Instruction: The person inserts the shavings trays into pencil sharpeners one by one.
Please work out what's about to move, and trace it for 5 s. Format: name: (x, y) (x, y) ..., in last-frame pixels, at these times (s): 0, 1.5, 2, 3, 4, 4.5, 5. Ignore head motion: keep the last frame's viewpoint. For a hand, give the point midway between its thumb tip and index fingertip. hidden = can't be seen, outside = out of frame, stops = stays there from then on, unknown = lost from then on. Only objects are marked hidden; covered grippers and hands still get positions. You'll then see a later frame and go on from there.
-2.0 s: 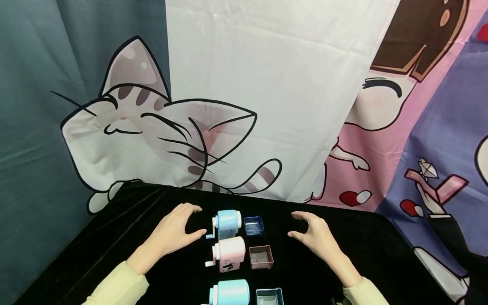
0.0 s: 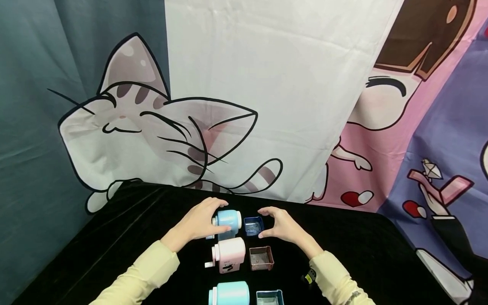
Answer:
right hand: (258, 226) (256, 227) (256, 228) (256, 227) (252, 228) (249, 229) (247, 230)

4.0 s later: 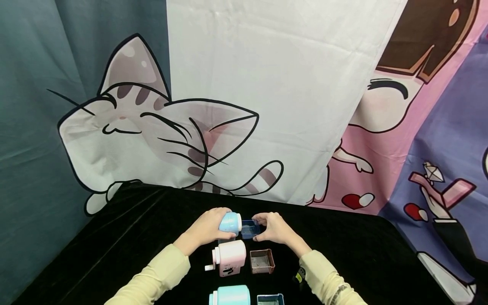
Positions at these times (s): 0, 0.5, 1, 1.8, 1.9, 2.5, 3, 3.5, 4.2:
translucent dark blue shavings tray: (250, 229) (248, 229) (246, 230) (244, 230) (244, 230) (243, 230) (240, 232) (239, 234) hidden
right hand: (252, 231) (250, 231) (247, 232) (244, 231) (244, 232) (241, 232) (238, 231) stops

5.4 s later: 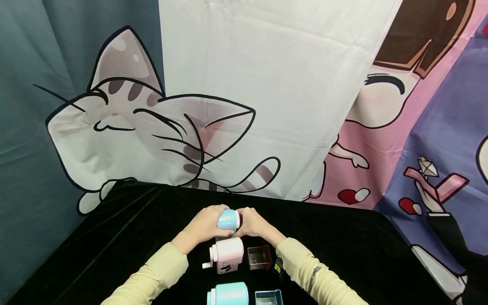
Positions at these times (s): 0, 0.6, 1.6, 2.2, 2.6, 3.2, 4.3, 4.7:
right hand: (231, 230) (230, 229) (230, 229) (231, 230) (234, 231) (239, 230) (247, 229) (251, 234)

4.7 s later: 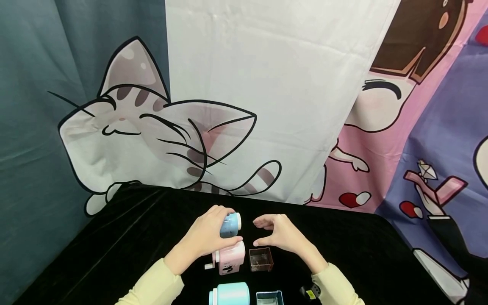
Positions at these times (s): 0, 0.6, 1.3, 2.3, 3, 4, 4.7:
translucent pinkish-brown shavings tray: (261, 259) (261, 259) (261, 259) (260, 259) (260, 259) (255, 260) (251, 260)
left hand: (237, 226) (237, 239) (238, 248) (238, 254) stops
right hand: (253, 235) (260, 245) (265, 256) (265, 262) (264, 262) (257, 261) (253, 260)

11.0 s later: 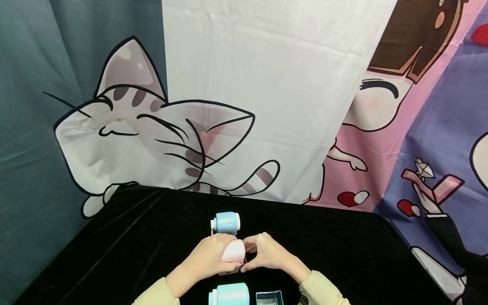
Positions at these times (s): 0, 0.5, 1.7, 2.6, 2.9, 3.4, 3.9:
left hand: (237, 257) (236, 257) (236, 257) (236, 252) (235, 246) (237, 249) (241, 261)
right hand: (238, 261) (236, 262) (234, 263) (235, 263) (240, 263) (247, 266) (254, 266)

